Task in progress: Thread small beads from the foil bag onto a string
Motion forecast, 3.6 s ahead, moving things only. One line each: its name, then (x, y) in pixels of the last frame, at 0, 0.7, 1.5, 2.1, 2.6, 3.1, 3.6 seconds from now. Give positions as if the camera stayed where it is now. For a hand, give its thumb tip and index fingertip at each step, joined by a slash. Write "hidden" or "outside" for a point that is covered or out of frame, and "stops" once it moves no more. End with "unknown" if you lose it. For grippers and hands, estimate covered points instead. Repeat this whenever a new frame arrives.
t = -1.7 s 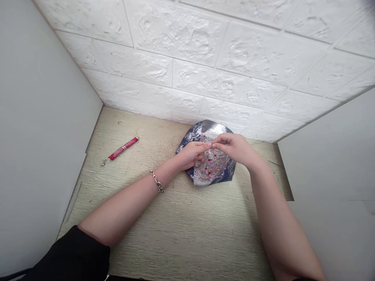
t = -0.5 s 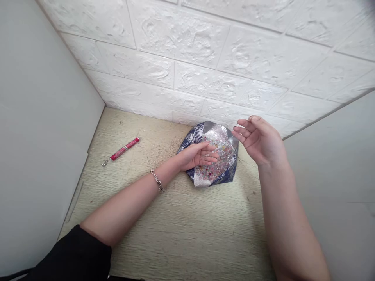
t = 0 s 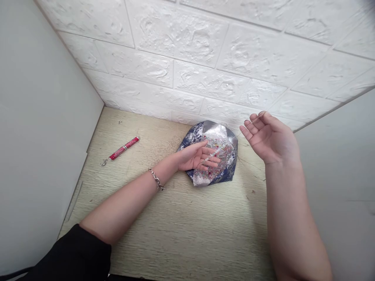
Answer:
thin clear string with beads: (222, 148) (226, 148) (218, 148) (250, 186) (231, 180) (212, 175) (232, 146)
left hand: (207, 142)/(218, 154) (206, 138)/(220, 149) (199, 135)/(212, 140) (250, 186)/(251, 182) (252, 182)/(246, 190) (273, 258)/(250, 230) outside/(258, 271)
right hand: (263, 113)/(256, 118) (281, 109)/(280, 113) unknown

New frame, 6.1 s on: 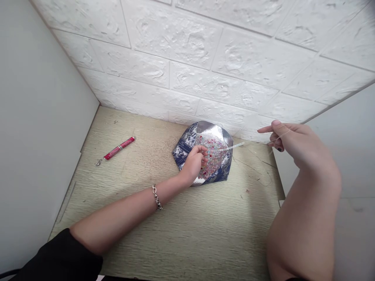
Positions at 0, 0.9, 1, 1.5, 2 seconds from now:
thin clear string with beads: (232, 148) (219, 148) (220, 150) (211, 149) (212, 151)
right hand: (272, 122)/(261, 133) (237, 137)/(228, 121) (236, 137)/(226, 122) (217, 151)/(205, 131) (217, 151)/(207, 126)

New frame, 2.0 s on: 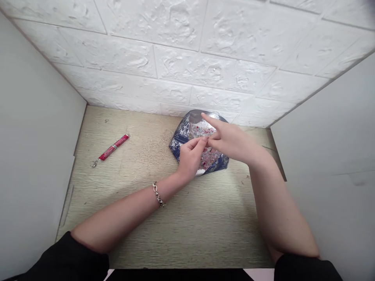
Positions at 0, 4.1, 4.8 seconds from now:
thin clear string with beads: (207, 141) (201, 147) (202, 146)
left hand: (207, 138)/(212, 139) (199, 142)/(199, 150) (203, 143)/(202, 151)
right hand: (213, 140)/(201, 115) (221, 148)/(216, 151) (220, 150)/(217, 157)

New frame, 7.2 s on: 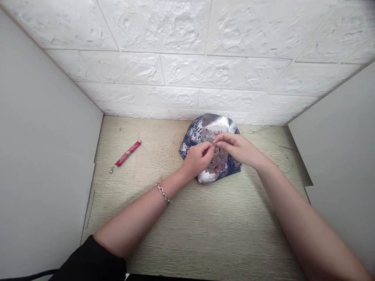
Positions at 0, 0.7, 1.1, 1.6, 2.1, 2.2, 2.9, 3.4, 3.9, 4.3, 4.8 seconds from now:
left hand: (214, 148)/(212, 157) (213, 149)/(211, 156) (214, 148)/(212, 157) (214, 146)/(214, 152) (213, 145)/(211, 154) (213, 144)/(211, 153) (214, 145)/(216, 150) (213, 145)/(216, 150) (211, 146)/(214, 134) (213, 147)/(215, 134) (218, 145)/(221, 148)

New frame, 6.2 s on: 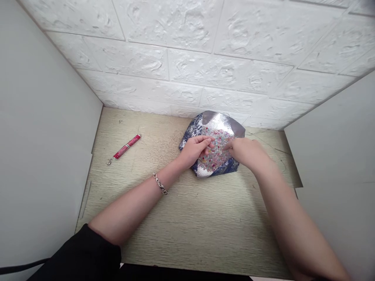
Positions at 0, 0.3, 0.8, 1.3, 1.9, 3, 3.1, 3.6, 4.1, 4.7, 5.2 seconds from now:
right hand: (231, 150)/(225, 152) (231, 149)/(229, 152) (232, 148)/(230, 149) (220, 137)/(217, 139) (218, 137)/(216, 136) (220, 137)/(217, 136) (220, 136)/(217, 135) (220, 136)/(218, 134) (220, 135)/(220, 134) (219, 136)/(218, 135) (217, 139)/(216, 137)

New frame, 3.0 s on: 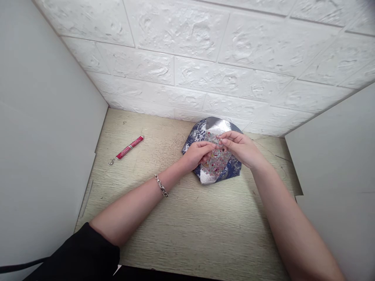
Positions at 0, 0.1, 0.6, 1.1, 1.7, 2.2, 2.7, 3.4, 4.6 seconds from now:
small bead: (220, 139) (220, 139) (220, 139) (221, 138) (220, 138) (218, 141) (216, 143) (214, 144) hidden
right hand: (222, 141)/(219, 140) (222, 141)/(219, 140) (222, 140)/(221, 139) (223, 139)/(222, 138) (221, 141)/(221, 139) (219, 143)/(218, 141) (217, 145)/(216, 145) (215, 145)/(214, 149) (214, 162)/(215, 168)

